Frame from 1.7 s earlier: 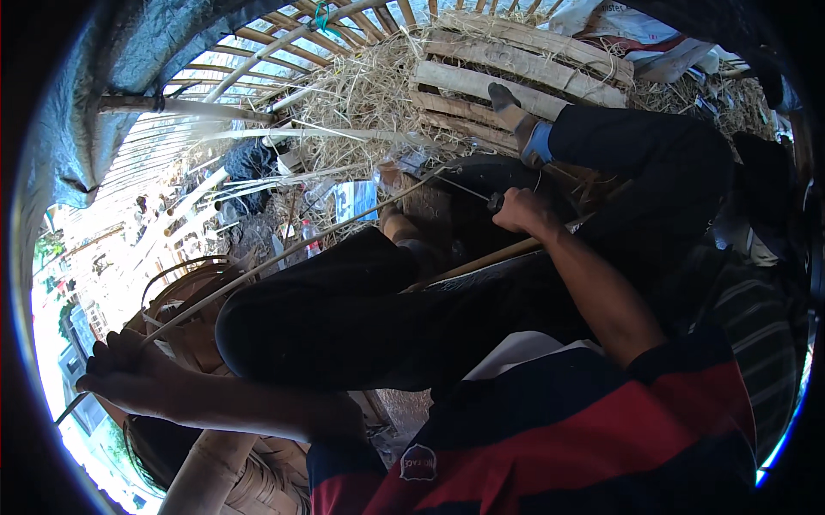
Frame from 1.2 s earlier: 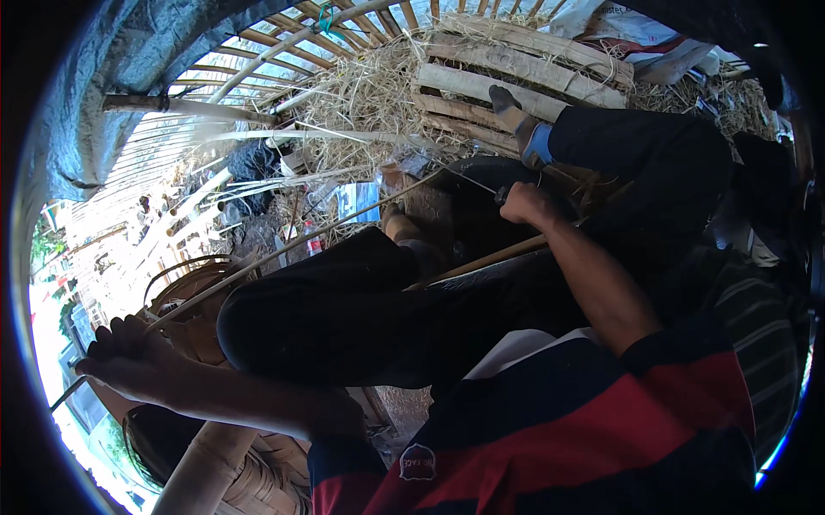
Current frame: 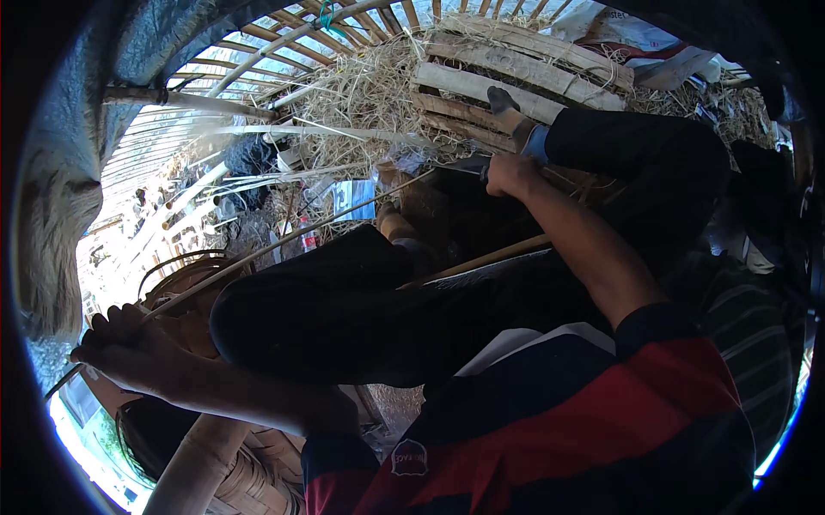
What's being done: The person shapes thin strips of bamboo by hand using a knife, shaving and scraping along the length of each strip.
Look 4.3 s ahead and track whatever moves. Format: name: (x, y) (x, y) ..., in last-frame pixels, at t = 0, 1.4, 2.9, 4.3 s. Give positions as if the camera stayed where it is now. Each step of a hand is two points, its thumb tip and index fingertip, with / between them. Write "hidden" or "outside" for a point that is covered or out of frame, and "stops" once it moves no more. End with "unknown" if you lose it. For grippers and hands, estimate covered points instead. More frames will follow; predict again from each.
long knife with black handle: (467, 171) (483, 175) (493, 173) (438, 146)
long thin bamboo strip: (264, 251) (272, 256) (273, 252) (284, 245)
right hand: (501, 185)/(505, 177) (519, 196)/(523, 188) (523, 196)/(529, 190) (484, 187)/(494, 181)

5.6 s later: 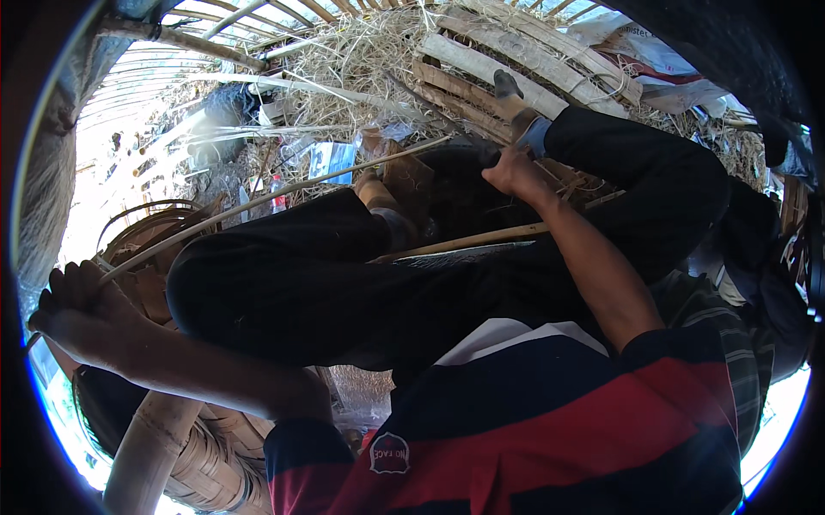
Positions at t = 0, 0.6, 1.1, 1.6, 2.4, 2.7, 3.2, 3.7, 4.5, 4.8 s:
long knife with black handle: (447, 121) (481, 153) (453, 120) (452, 123) (468, 143) (443, 119) (437, 127) (453, 136) (470, 143) (471, 143)
right hand: (491, 174)/(501, 165) (502, 180)/(511, 175) (493, 175)/(503, 172) (491, 173)/(505, 179) (495, 180)/(507, 182) (485, 171)/(497, 171) (486, 167)/(496, 159) (491, 170)/(503, 161) (496, 177)/(506, 182) (493, 177)/(504, 181)

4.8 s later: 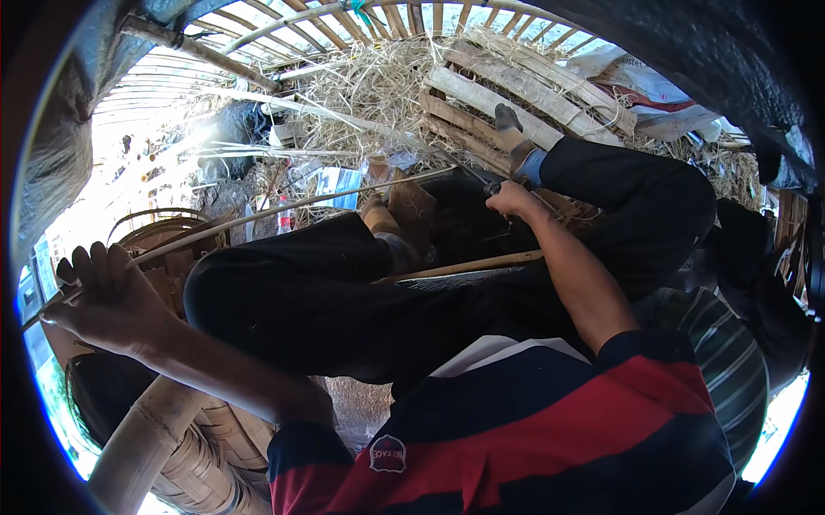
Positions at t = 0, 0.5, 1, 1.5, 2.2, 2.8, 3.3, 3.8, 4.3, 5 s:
long knife with black handle: (473, 173) (463, 145) (443, 145) (416, 119) (404, 85) (414, 119) (438, 93) (417, 99) (422, 176) (422, 187)
long thin bamboo strip: (271, 211) (267, 216) (234, 251) (157, 230) (65, 242) (140, 225) (217, 183) (317, 168) (354, 181) (387, 183)
left hand: (46, 302)/(74, 277) (54, 317)/(92, 316) (55, 298)/(93, 304) (70, 277)/(82, 242) (89, 231)/(98, 207) (77, 237)/(107, 233) (103, 228)/(139, 226) (301, 159)/(322, 170) (367, 167)/(372, 166) (389, 174)/(384, 181)
right hand: (492, 205)/(503, 209) (477, 187)/(489, 183) (467, 188)/(478, 186) (452, 172)/(462, 172) (448, 158)/(451, 152) (452, 175)/(461, 177) (454, 164)/(462, 168) (435, 160)/(441, 159) (447, 217)/(462, 200) (446, 234)/(460, 221)

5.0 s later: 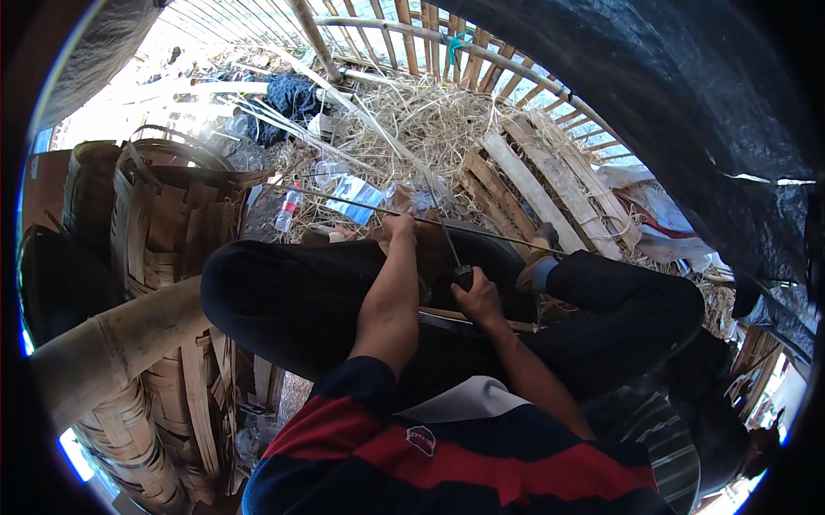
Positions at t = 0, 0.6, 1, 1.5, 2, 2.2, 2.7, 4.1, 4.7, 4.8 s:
long knife with black handle: (447, 234) (430, 228) (441, 220) (427, 213) (427, 207) (427, 201) (429, 204) (430, 184) (431, 183) (435, 216)
long thin bamboo strip: (406, 216) (418, 224) (430, 217) stops
left hand: (411, 209)/(404, 213) (401, 218)/(397, 229) (398, 215)/(397, 222) (398, 216)/(397, 223) (395, 218)/(399, 222) (396, 216)/(397, 223) (402, 215)/(398, 225) stops
right hand: (454, 283)/(468, 276) (452, 278)/(463, 267) (452, 269)/(465, 258) (447, 268)/(461, 255) (449, 259)/(460, 252) (447, 260)/(456, 250) (453, 260)/(461, 253) (448, 251)/(452, 243) (449, 253)/(454, 248) (453, 264)/(457, 258)

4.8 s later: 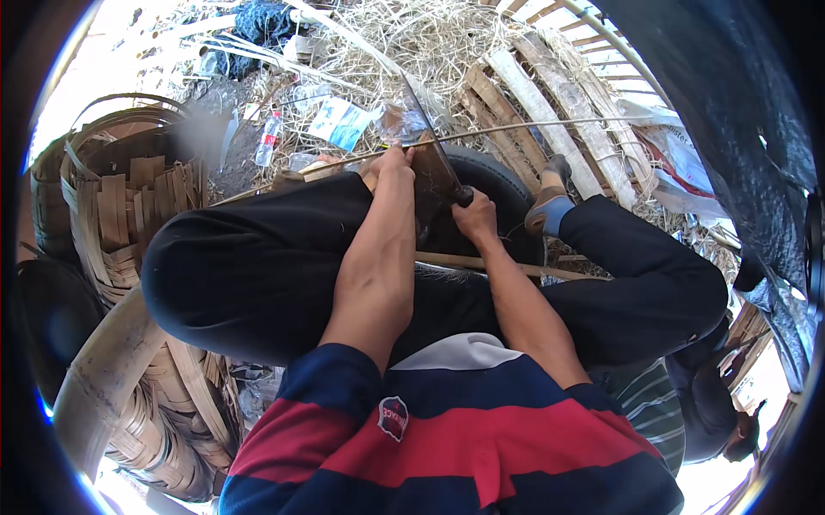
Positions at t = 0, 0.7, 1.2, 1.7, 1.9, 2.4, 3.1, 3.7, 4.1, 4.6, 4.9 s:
long knife with black handle: (433, 142) (429, 141) (429, 103) (428, 103) (431, 141) (429, 139) (428, 116) (431, 119) (485, 116) (485, 102) (476, 111)
right hand: (455, 198)/(459, 190) (454, 197)/(458, 191) (449, 182)/(453, 175) (446, 178)/(452, 172) (455, 199)/(461, 192) (450, 198)/(455, 188) (448, 189)/(454, 184) (444, 183)/(451, 180) (455, 143)/(461, 150) (455, 139)/(462, 152) (474, 162)/(482, 170)

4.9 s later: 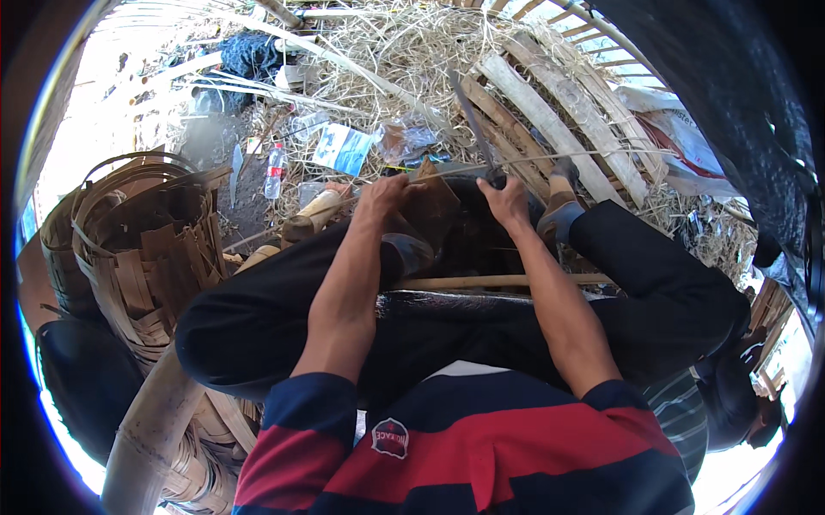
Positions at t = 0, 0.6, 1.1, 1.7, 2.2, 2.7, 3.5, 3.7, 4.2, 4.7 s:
long knife with black handle: (474, 126) (442, 164) (433, 169) (436, 163) (435, 167) (437, 169) (432, 121) (438, 164) stops
long thin bamboo strip: (438, 174) (432, 161) stops
left hand: (412, 186)/(402, 186) (409, 171)/(395, 176) stops
right hand: (479, 180)/(489, 186) (466, 221)/(478, 218) (461, 226)/(472, 222) (461, 220)/(470, 215) (460, 219)/(468, 213) (461, 218)/(470, 212) (454, 201)/(461, 195) (462, 220)/(470, 214) (467, 222)/(474, 218) (460, 221)/(470, 214)

